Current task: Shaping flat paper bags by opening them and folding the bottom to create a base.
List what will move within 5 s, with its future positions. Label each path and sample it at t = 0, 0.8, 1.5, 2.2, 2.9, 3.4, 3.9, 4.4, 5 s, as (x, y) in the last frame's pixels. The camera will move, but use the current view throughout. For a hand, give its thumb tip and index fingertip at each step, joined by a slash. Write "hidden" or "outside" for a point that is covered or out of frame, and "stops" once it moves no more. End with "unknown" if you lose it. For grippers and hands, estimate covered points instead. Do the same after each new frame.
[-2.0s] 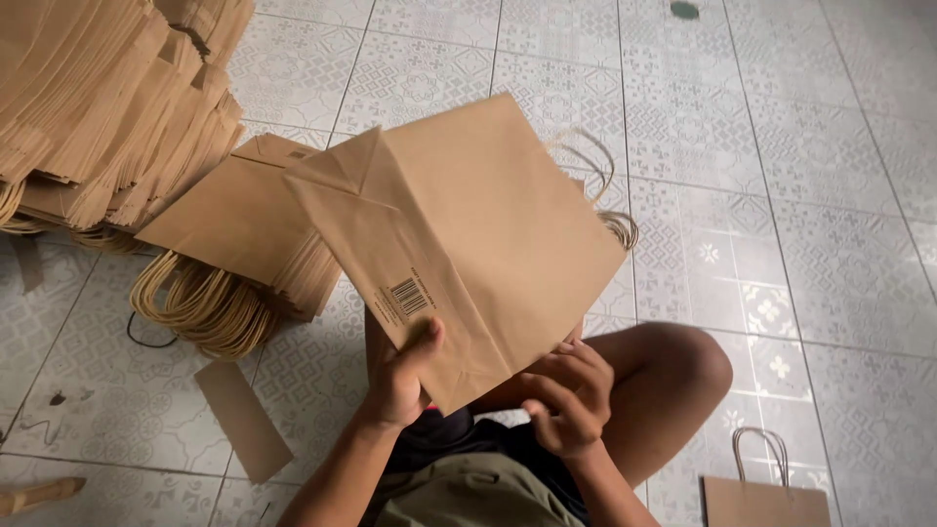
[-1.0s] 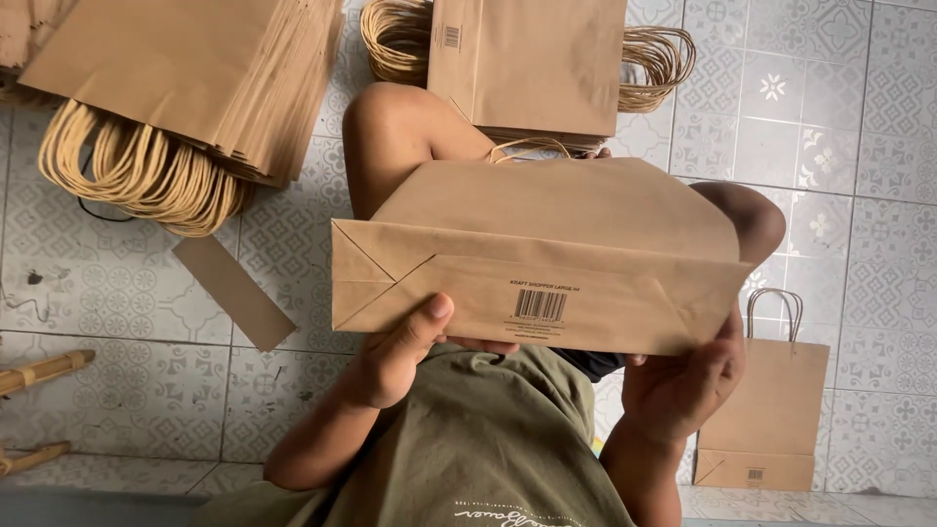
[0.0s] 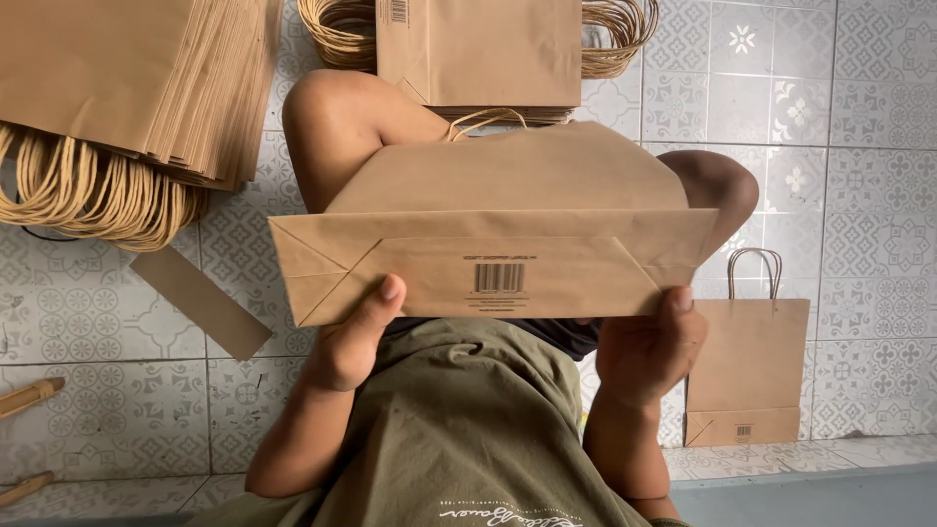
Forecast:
brown paper bag with handles: (498, 222) (557, 231) (581, 254) (575, 260) (526, 244) (525, 235) (533, 202) (521, 199) (531, 172)
left hand: (396, 297)/(397, 239) (486, 311)/(517, 317) (511, 323)/(508, 338) (447, 327)/(467, 317) (401, 300)/(421, 316) (410, 323)/(423, 300) (415, 290)/(415, 218) (391, 291)/(390, 240) (389, 280)/(396, 268)
right hand: (687, 308)/(661, 286) (581, 315)/(589, 271) (609, 315)/(591, 280) (595, 329)/(570, 298) (663, 320)/(648, 334) (650, 313)/(650, 313) (619, 301)/(640, 264) (621, 318)/(642, 287) (608, 310)/(626, 276)

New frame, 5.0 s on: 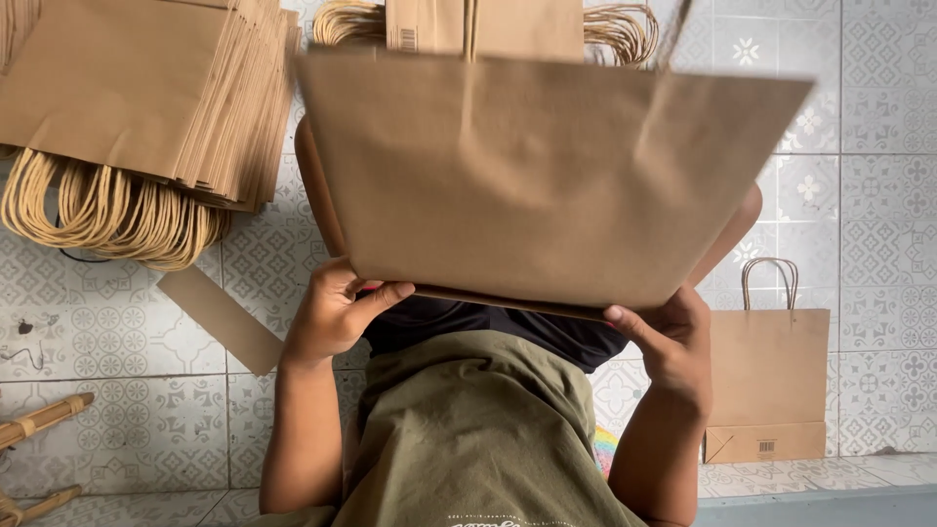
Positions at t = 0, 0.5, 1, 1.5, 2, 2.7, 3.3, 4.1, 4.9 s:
brown paper bag with handles: (534, 183) (532, 204) (486, 270) (487, 294) (497, 284) (626, 178) (497, 180) (486, 177) (510, 221)
left hand: (399, 290)/(405, 278) (388, 281)/(393, 258) (393, 292)/(390, 250) (379, 314)/(365, 272) (391, 307)/(377, 267) (454, 242)/(419, 178) (403, 230)/(339, 145) (379, 243)/(348, 152) (372, 245)/(372, 253)
right hand: (615, 318)/(632, 284) (622, 295)/(634, 265) (607, 297)/(677, 219) (681, 266)/(724, 211) (708, 268)/(729, 226) (673, 282)/(689, 269) (556, 264)/(607, 202) (654, 257)/(642, 226) (614, 267)/(620, 245)

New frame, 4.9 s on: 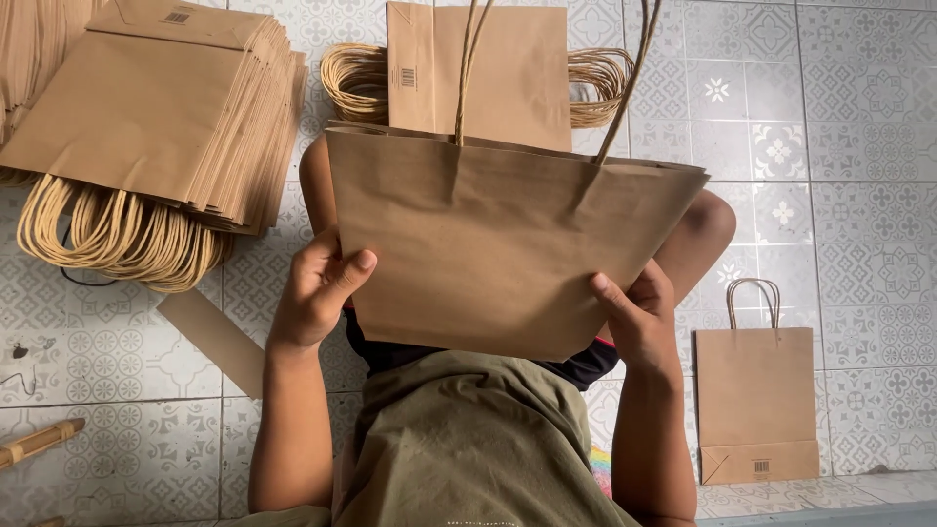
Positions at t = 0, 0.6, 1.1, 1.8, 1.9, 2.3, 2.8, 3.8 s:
brown paper bag with handles: (498, 237) (499, 302) (466, 255) (512, 27) (518, 20) (496, 28) (483, 64) (486, 68)
left hand: (368, 261)/(368, 269) (369, 255)/(336, 310) (319, 229)/(322, 283) (541, 175)/(565, 130) (445, 67)/(442, 42) (394, 57)/(399, 43) (404, 76)/(385, 47) (407, 89)/(384, 55)
right hand: (597, 279)/(601, 259) (666, 276)/(635, 283) (608, 259)/(641, 195) (575, 77)/outside (605, 45)/outside (607, 53)/(620, 9) (611, 86)/(667, 51) (543, 83)/(573, 50)

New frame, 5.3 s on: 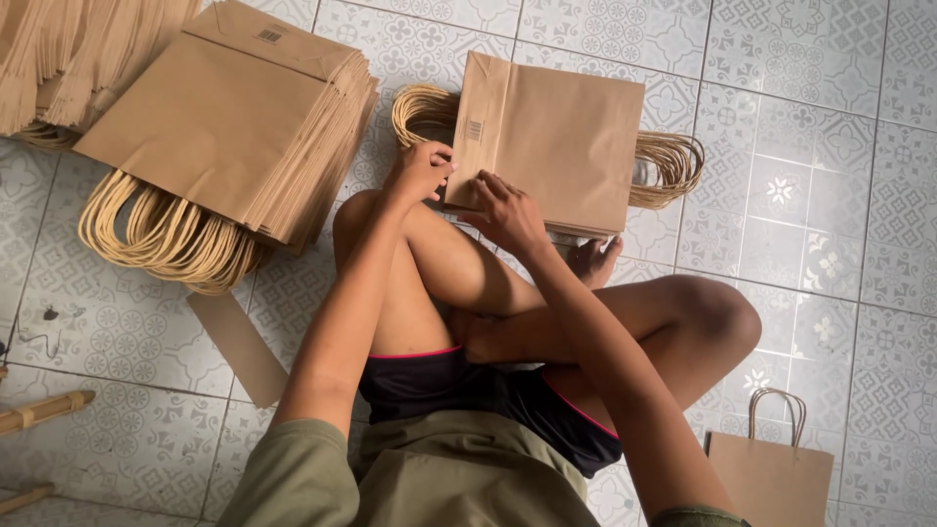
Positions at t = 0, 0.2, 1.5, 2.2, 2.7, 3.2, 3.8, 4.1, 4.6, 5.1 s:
left hand: (447, 169)/(450, 155) (452, 166)/(454, 155) (447, 145)/(445, 145) (452, 135)/(447, 136) (447, 138)/(443, 138) (451, 140)/(446, 140) (447, 134)/(441, 138) (451, 137)/(445, 141) (455, 143)/(450, 150) (452, 139)/(452, 146)

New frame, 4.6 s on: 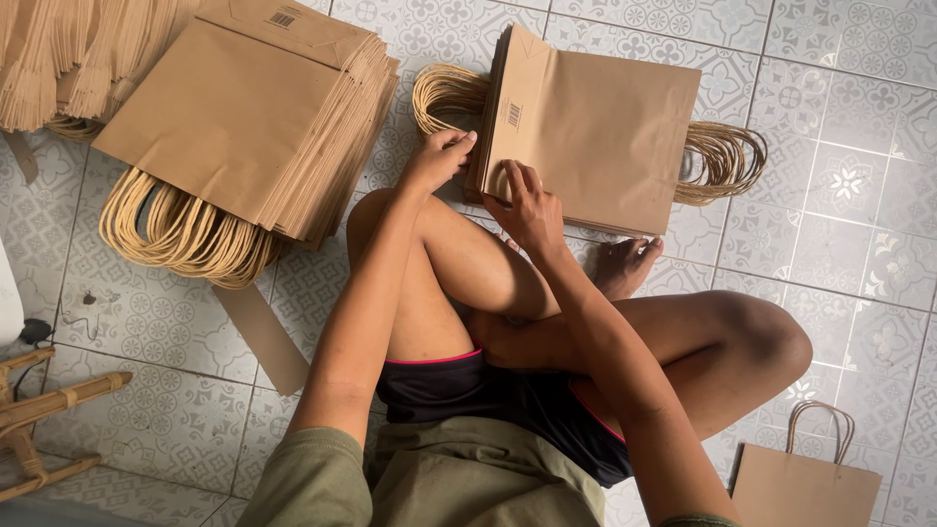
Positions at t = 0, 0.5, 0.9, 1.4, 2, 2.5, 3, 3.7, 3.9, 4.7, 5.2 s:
brown paper bag with handles: (589, 135) (590, 135) (590, 136) (589, 138) (584, 133) (620, 78) (652, 84) (588, 127) (580, 132) stops
bundle of flat brown paper bags: (584, 141) (585, 140) (586, 142) (585, 144) (582, 138) (618, 87) (650, 90) (586, 133) (578, 138) (573, 135) (573, 132)
left hand: (479, 133)/(473, 139) (474, 132)/(475, 136) (472, 148)/(470, 137) (478, 156)/(481, 147) (500, 149)/(477, 132) (533, 66)/(540, 54) (552, 54)/(561, 61) (504, 143)/(492, 112) (498, 145)/(484, 118) (507, 151)/(479, 107) (508, 144)/(475, 108)
right hand: (487, 198)/(505, 162) (490, 199)/(507, 162) (490, 193)/(510, 160) (495, 193)/(514, 160) (487, 218)/(505, 160) (718, 124)/(699, 106) (759, 104)/(764, 87) (641, 187)/(623, 170) (630, 199)/(611, 172) (650, 143)/(688, 127) (653, 140)/(683, 136)

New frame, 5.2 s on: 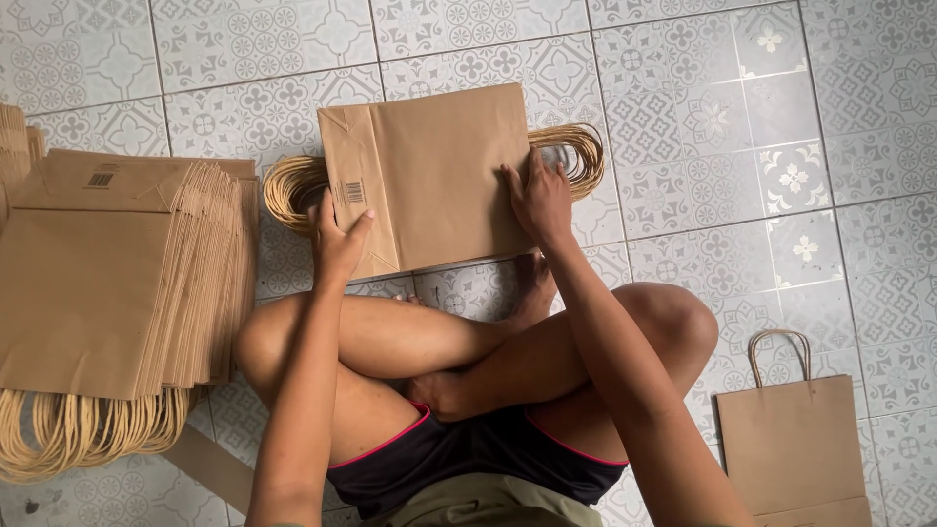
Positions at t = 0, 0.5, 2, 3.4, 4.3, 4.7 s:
brown paper bag with handles: (430, 179) (430, 181) (429, 170) (304, 217) stops
bundle of flat brown paper bags: (430, 183) (431, 185) (430, 174) (308, 224) stops
brown paper bag with handles: (76, 275) (76, 275) (76, 275) (129, 273) (158, 295) (155, 290)
left hand: (374, 216)/(331, 191) (378, 219)/(334, 192) (372, 172)/(326, 147) (83, 431)/(71, 430) (46, 462)/(44, 464) (67, 461)/(61, 463)
right hand: (504, 167)/(534, 150) (505, 167)/(535, 151) (514, 126)/(541, 177) (185, 170)/(197, 154) (230, 221)/(242, 186) (246, 235)/(252, 194)

